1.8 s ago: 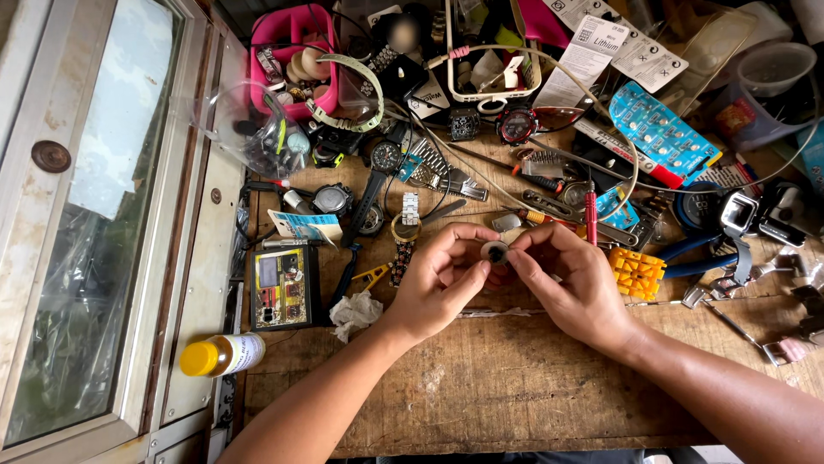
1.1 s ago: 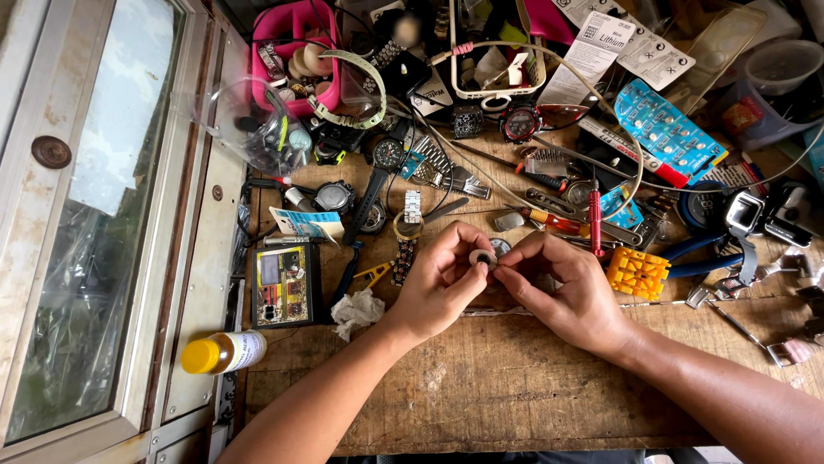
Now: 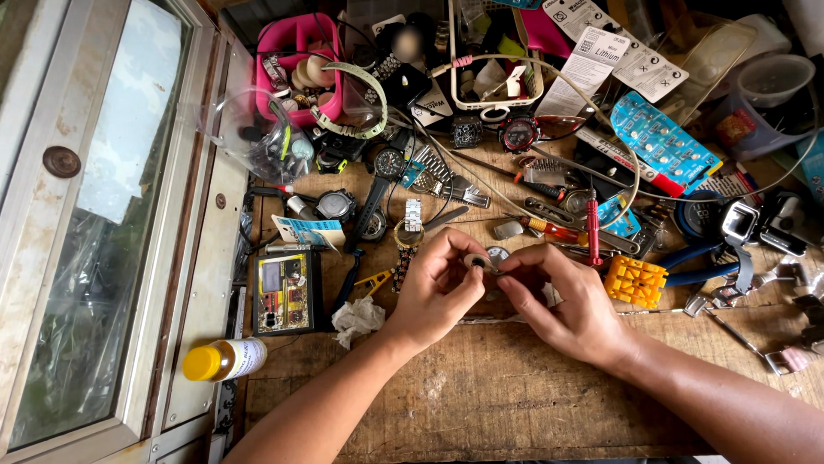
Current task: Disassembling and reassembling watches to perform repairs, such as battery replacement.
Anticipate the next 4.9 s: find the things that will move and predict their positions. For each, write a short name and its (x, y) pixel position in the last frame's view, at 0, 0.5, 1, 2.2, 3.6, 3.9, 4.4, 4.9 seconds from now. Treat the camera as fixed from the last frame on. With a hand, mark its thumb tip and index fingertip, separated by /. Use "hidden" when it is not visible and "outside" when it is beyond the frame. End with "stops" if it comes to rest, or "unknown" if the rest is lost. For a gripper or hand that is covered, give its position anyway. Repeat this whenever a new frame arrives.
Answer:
silver metal-band wristwatch: (409, 233) (409, 233) (409, 233) (409, 233) hidden (410, 237) (401, 211) (441, 241)
round watch dial with black movement: (478, 262) (481, 264) (481, 263) (492, 270) (511, 248) (514, 244) (521, 244) (520, 263)
left hand: (480, 273)/(487, 258) (481, 277)/(492, 265) (479, 276)/(492, 266) (489, 280)/(495, 274) (466, 244)/(458, 213) (434, 258)/(396, 226) (418, 225)/(401, 206) (425, 238)/(452, 235)
right hand: (509, 282)/(504, 263) (504, 279)/(502, 267) (499, 281)/(501, 272) (510, 286)/(516, 285) (525, 265)/(528, 250) (534, 255)/(537, 246) (540, 256)/(543, 248) (531, 274)/(531, 266)

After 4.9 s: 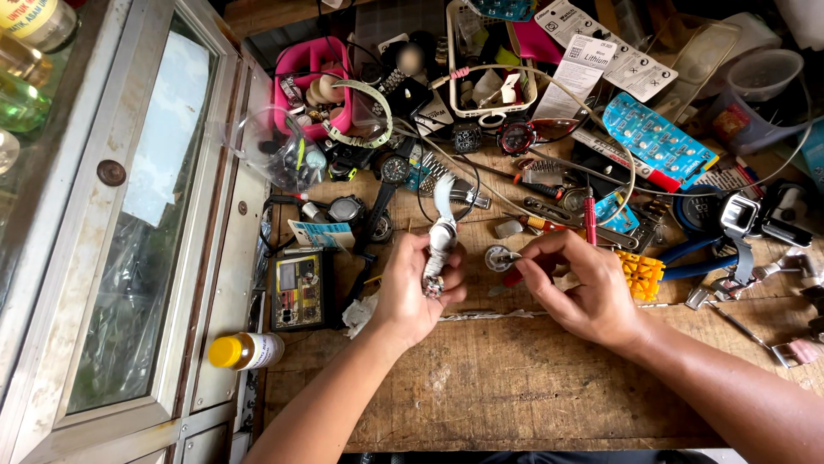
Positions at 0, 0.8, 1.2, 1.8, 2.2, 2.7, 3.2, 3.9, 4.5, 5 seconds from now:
silver metal-band wristwatch: (442, 238) (487, 260) (488, 261) (451, 240) (456, 242) (459, 244) (460, 244) (460, 246) (457, 243) (450, 239)
round watch dial with black movement: (514, 255) (488, 262) (489, 262) (452, 240) (456, 242) (458, 244) (460, 244) (460, 246) (458, 243) (449, 239)
left hand: (426, 236)/(452, 233) (476, 275)/(509, 230) (483, 278)/(514, 231) (455, 253)/(480, 215) (458, 249)/(481, 215) (460, 251)/(483, 216) (461, 252)/(484, 218) (485, 261)/(485, 217) (502, 272)/(482, 217) (491, 266)/(476, 216)
right hand: (524, 265)/(524, 258) (508, 270)/(509, 271) (508, 270)/(518, 271) (518, 255)/(517, 241) (495, 269)/(502, 252) (492, 270)/(499, 257) (498, 265)/(502, 254) (503, 258)/(504, 246) (506, 276)/(503, 224) (506, 280)/(503, 236)

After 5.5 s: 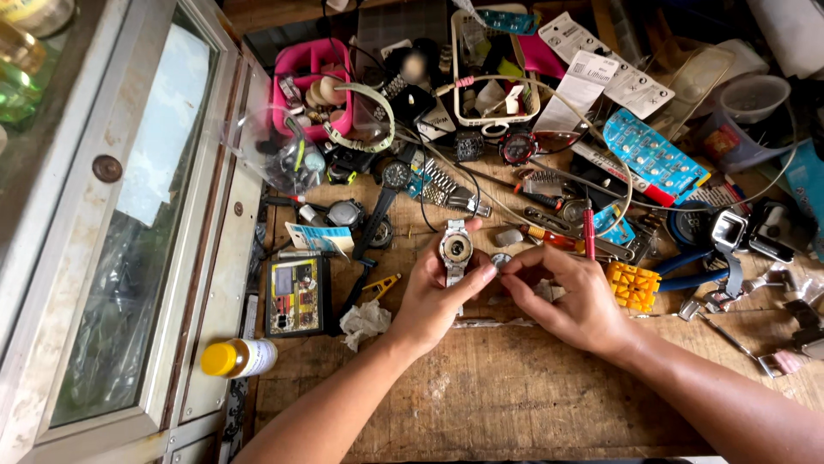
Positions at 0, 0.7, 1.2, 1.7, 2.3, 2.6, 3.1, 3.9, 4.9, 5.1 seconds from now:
silver metal-band wristwatch: (456, 247) (470, 259) (469, 260) (471, 260) (471, 261) (471, 260) (473, 261) (475, 260) (480, 260) (484, 263)
round watch dial with black movement: (457, 247) (470, 259) (470, 260) (472, 259) (472, 260) (472, 259) (474, 261) (476, 260) (482, 260) (485, 262)
left hand: (491, 270)/(479, 222) (468, 262)/(500, 236) (466, 264)/(498, 240) (466, 259)/(500, 239) (466, 258)/(500, 239) (466, 258)/(501, 238) (466, 258)/(499, 237) (469, 258)/(504, 242) (474, 263)/(505, 239) (477, 263)/(508, 241)
right hand: (506, 285)/(504, 269) (510, 276)/(509, 268) (507, 276)/(507, 268) (509, 277)/(508, 268) (511, 277)/(510, 269) (510, 276)/(508, 267) (504, 273)/(503, 266) (502, 269)/(500, 263) (492, 274)/(492, 268) (492, 275)/(493, 269)

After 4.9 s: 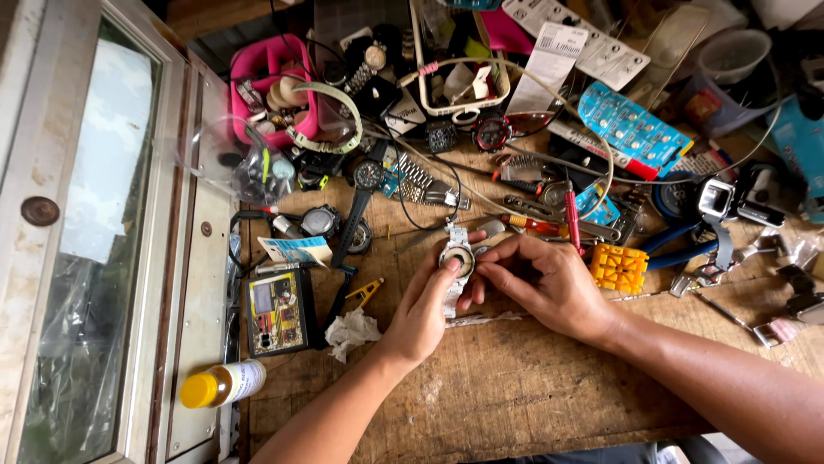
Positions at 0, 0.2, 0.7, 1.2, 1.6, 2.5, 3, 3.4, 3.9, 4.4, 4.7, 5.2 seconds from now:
silver metal-band wristwatch: (456, 260) (459, 264) (465, 271) (425, 257) (432, 266) (433, 257) (444, 255) (450, 261) (451, 276) (448, 279) (459, 266) (478, 271)
round watch dial with black movement: (457, 260) (461, 262) (465, 271) (425, 257) (432, 266) (433, 257) (444, 255) (450, 259) (451, 276) (448, 279) (461, 265) hidden
white plastic movement spacer ring: (480, 253) (482, 252) (482, 259) (481, 266) hidden hidden (498, 251) (484, 268) (488, 269) (487, 262) (497, 250) (486, 266)
left hand: (449, 264)/(480, 234) (451, 265)/(482, 237) (463, 274)/(496, 252) (444, 263)/(456, 239) (465, 270)/(464, 251) (445, 270)/(461, 246) (439, 269)/(465, 227) (459, 280)/(474, 245) (473, 277)/(480, 268) (473, 276)/(473, 288) (455, 273)/(480, 244) (468, 283)/(481, 232)
right hand: (469, 274)/(469, 267) (469, 276)/(469, 269) (495, 276)/(494, 273) (484, 270)/(482, 256) (478, 277)/(476, 258) (480, 270)/(478, 259) (493, 264)/(480, 244) (497, 264)/(491, 246) (487, 282)/(486, 256) (502, 275)/(500, 255) (511, 262)/(516, 249) (505, 270)/(513, 264)

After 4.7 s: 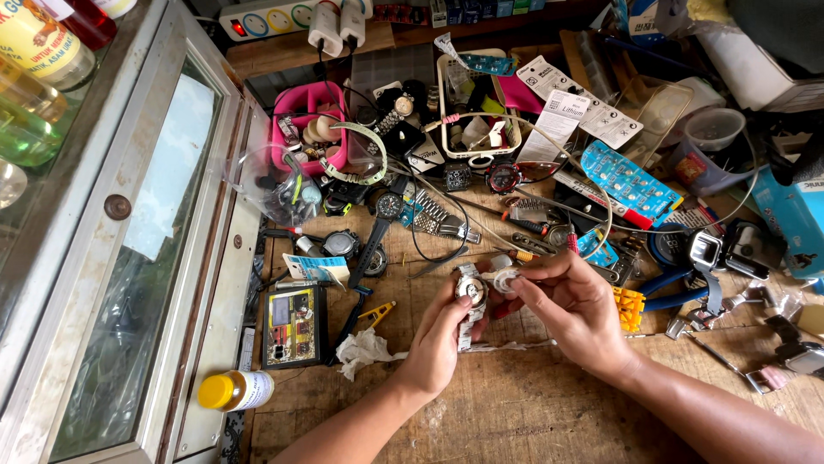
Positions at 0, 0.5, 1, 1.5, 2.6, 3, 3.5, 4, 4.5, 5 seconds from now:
silver metal-band wristwatch: (470, 291) (488, 296) (485, 295) stops
white plastic movement spacer ring: (505, 280) (494, 294) (489, 295) hidden hidden hidden hidden hidden hidden hidden
left hand: (466, 297)/(490, 273) (478, 306)/(492, 261) (484, 308)/(493, 259) (483, 304)/(498, 265) (487, 306)/(500, 268) (484, 306)/(495, 265) (483, 308)/(501, 265) (484, 307)/(497, 264) (479, 297)/(491, 255) (485, 301)/(497, 257)
right hand: (517, 291)/(522, 280) (512, 298)/(520, 293) (501, 302)/(510, 304) (499, 304)/(507, 296) (500, 305)/(498, 292) (498, 310)/(492, 290) (492, 314)/(498, 288) (490, 316)/(491, 292) (500, 301)/(499, 283) (495, 300)/(498, 288)

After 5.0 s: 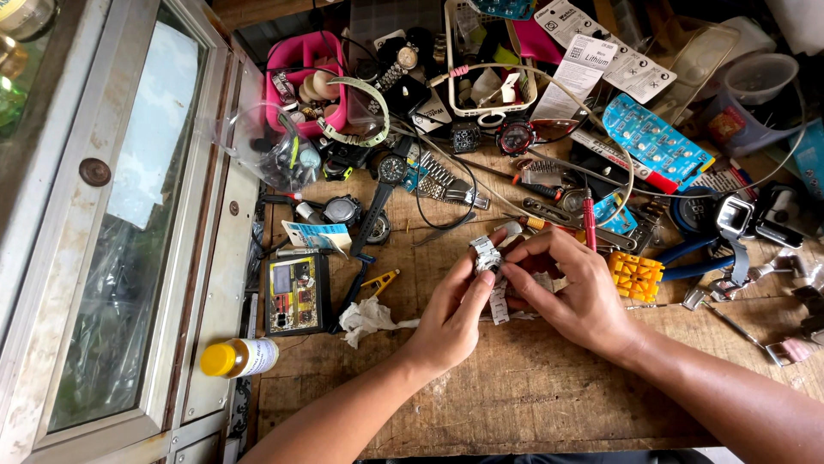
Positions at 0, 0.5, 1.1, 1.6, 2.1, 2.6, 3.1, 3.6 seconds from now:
silver metal-band wristwatch: (489, 262) (488, 263) (488, 275) (496, 278) (493, 279) (490, 285) (490, 282) (495, 280)
left hand: (495, 272)/(509, 224) (497, 278)/(510, 262) (495, 280)/(511, 248) (499, 284)/(515, 242) (498, 281)/(511, 235) (488, 281)/(518, 250) (491, 281)/(515, 258) (496, 285)/(517, 242)
right hand: (505, 270)/(509, 257) (502, 270)/(508, 259) (502, 284)/(503, 270) (507, 280)/(511, 279) (512, 274)/(509, 275) (517, 293)/(511, 283) (510, 289)/(502, 284) (509, 286)/(512, 283)

